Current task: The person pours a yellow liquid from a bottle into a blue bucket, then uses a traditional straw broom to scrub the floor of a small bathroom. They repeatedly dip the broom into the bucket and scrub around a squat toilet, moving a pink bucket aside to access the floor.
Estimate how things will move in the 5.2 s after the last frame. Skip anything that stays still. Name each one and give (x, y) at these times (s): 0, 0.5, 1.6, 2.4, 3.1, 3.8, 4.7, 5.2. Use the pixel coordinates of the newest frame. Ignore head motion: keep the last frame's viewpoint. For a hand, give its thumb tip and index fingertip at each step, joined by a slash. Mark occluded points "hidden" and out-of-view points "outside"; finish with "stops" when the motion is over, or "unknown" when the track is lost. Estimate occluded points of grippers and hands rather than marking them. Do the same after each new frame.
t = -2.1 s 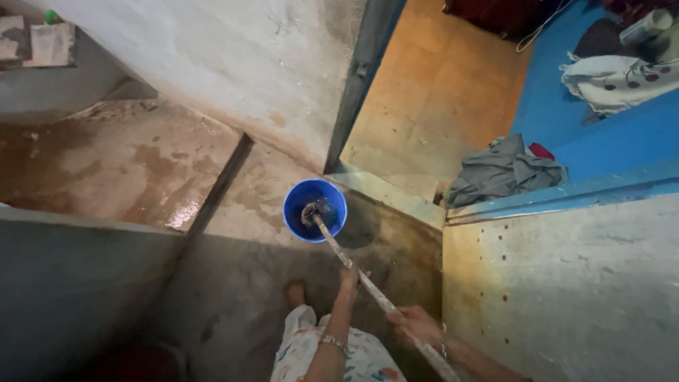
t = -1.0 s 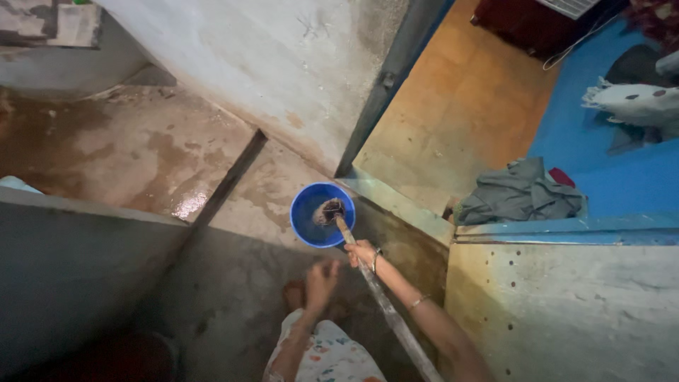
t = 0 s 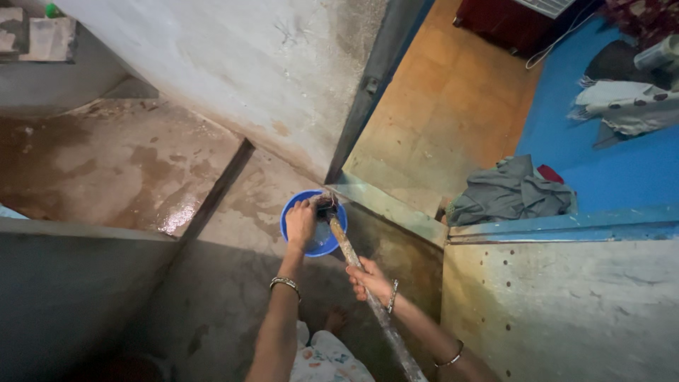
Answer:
long-handled string mop: (366, 286) (364, 293) (369, 300) (361, 303) (359, 300) (344, 300) (333, 287) (333, 286)
left hand: (312, 212)/(313, 208) (326, 199)/(321, 201) (339, 221)/(349, 231) (297, 223)/(329, 224) (307, 199)/(324, 200) (290, 207)/(311, 202) (293, 202)/(315, 197) (301, 196)/(319, 194)
right hand: (348, 270)/(349, 267) (347, 279)/(352, 278) (352, 278)/(350, 279) (357, 265)/(344, 281) (369, 307)/(356, 323) (347, 272)/(332, 287) (325, 205)/(334, 200) (335, 195)/(335, 195)

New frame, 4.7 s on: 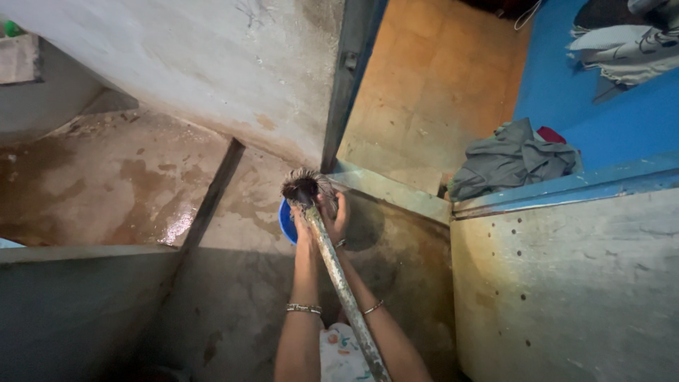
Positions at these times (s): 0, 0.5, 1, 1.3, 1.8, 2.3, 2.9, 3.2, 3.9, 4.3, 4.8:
long-handled string mop: (339, 281) (340, 280) (339, 279) (332, 280) (339, 276) (346, 282) (356, 276) (354, 271) (286, 217) (232, 206) (189, 198)
left hand: (288, 199)/(310, 191) (296, 192)/(314, 187) (287, 194)/(308, 183) (295, 194)/(316, 186) (296, 188)/(314, 181) (288, 190)/(304, 183) (304, 237)/(284, 219) (329, 273)/(337, 273) (289, 213)/(290, 211) (217, 183)/(226, 187) (167, 177)/(183, 183)
right hand: (319, 198)/(329, 192) (329, 186)/(329, 186) (323, 188)/(335, 178) (309, 184)/(324, 178) (322, 178)/(324, 178) (341, 237)/(337, 228) (334, 243)/(328, 245) (311, 230)/(312, 230) (241, 196)/(244, 186) (244, 221)/(249, 216) (264, 142)/(254, 160)

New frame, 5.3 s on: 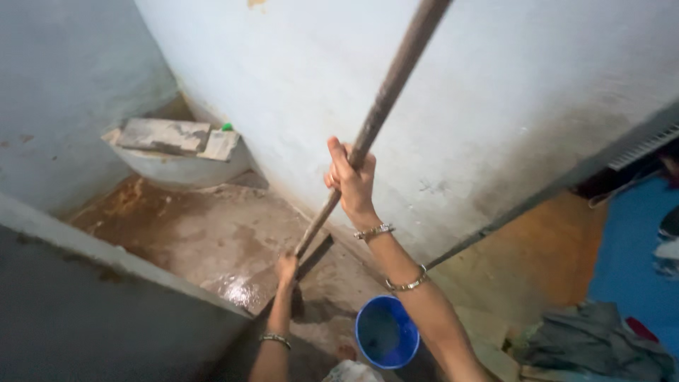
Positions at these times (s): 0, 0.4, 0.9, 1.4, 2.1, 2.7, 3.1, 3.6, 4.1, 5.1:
long-handled string mop: (315, 226) (284, 153) (212, 102) (128, 90) (19, 77) outside outside outside outside outside
left hand: (294, 247)/(292, 248) (293, 181)/(291, 192) (226, 135)/(226, 153) (160, 133)/(162, 140) (76, 125)/(83, 135) outside outside outside outside outside
right hand: (334, 141)/(343, 170) (263, 55)/(281, 88) outside/(189, 16) outside/(73, 2) outside outside outside outside outside outside

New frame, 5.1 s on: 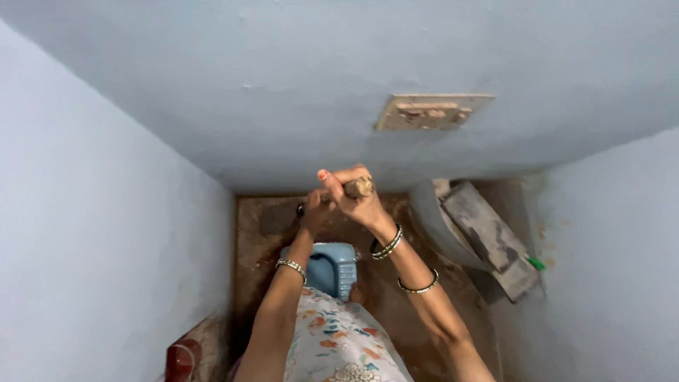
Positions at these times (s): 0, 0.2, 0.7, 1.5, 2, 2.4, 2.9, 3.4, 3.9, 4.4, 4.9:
long-handled string mop: (327, 197) (377, 201) (446, 220) (321, 211) (351, 219) (439, 239) (477, 254) (399, 228) (312, 231) (304, 261) (278, 246)
left hand: (337, 196)/(334, 203) (381, 205)/(381, 200) (456, 218)/(456, 217) (309, 220)/(305, 211) (335, 223)/(335, 209) (425, 237)/(423, 226) (460, 254)/(460, 246) (385, 222)/(383, 212) (301, 222)/(301, 212) (300, 257)/(289, 253) (279, 240)/(266, 243)
right hand: (321, 172)/(339, 199) (389, 176)/(392, 199) (463, 199)/(474, 224) (354, 196)/(363, 220) (383, 210)/(401, 235) (490, 240)/(496, 262) (532, 259)/(535, 281) (443, 236)/(447, 254) (340, 238)/(355, 247) (324, 250)/(344, 261) (274, 218)/(299, 238)

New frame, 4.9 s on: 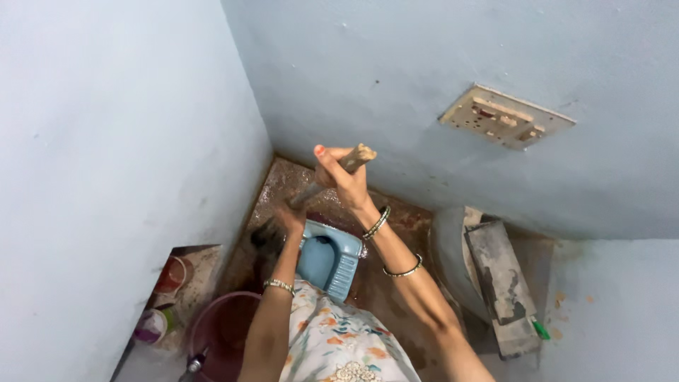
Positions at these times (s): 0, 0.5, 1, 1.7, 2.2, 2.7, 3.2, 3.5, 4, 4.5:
long-handled string mop: (306, 195) (302, 144) (300, 169) (319, 192) (406, 205) (494, 257) (526, 258) (529, 243) (539, 253) (537, 292)
left hand: (304, 199)/(291, 196) (308, 141)/(305, 157) (302, 174)/(295, 169) (317, 202)/(309, 194) (391, 204)/(388, 196) (475, 243)/(472, 239) (500, 247)/(497, 243) (503, 240)/(495, 238) (510, 247)/(501, 239) (502, 281)/(485, 275)
right hand: (323, 150)/(336, 181) (302, 114)/(308, 142) (309, 127)/(322, 159) (345, 146)/(361, 176) (456, 188)/(452, 217) (576, 265)/(560, 292) (614, 269)/(597, 288) (608, 247)/(604, 270) (633, 254)/(620, 274) (639, 295)/(626, 317)

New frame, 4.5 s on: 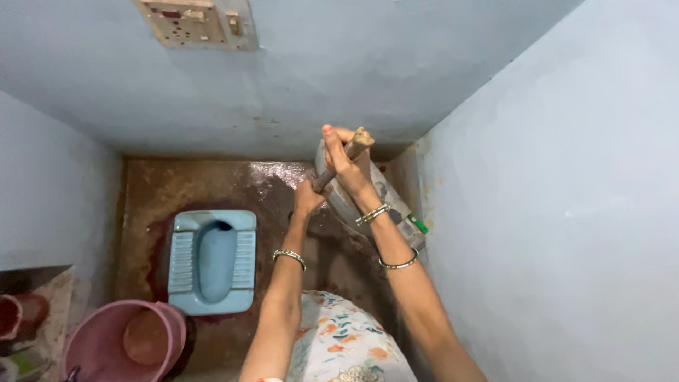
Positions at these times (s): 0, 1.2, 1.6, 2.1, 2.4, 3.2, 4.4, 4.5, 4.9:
long-handled string mop: (324, 178) (304, 187) (312, 202) (330, 237) (346, 236) (352, 194) (377, 276) (377, 276) (389, 257)
left hand: (331, 188)/(319, 189) (312, 170)/(309, 178) (327, 191)/(321, 187) (339, 244)/(326, 246) (344, 249)/(339, 242) (345, 177)/(343, 179) (367, 282)/(366, 271) (367, 282)/(366, 271) (379, 250)/(370, 244)
right hand: (325, 129)/(331, 156) (288, 180)/(307, 198) (297, 188)/(312, 206) (323, 197)/(336, 224) (354, 195)/(363, 217) (367, 189)/(372, 197) (397, 244)/(404, 269) (399, 246)/(405, 271) (417, 249)/(419, 275)

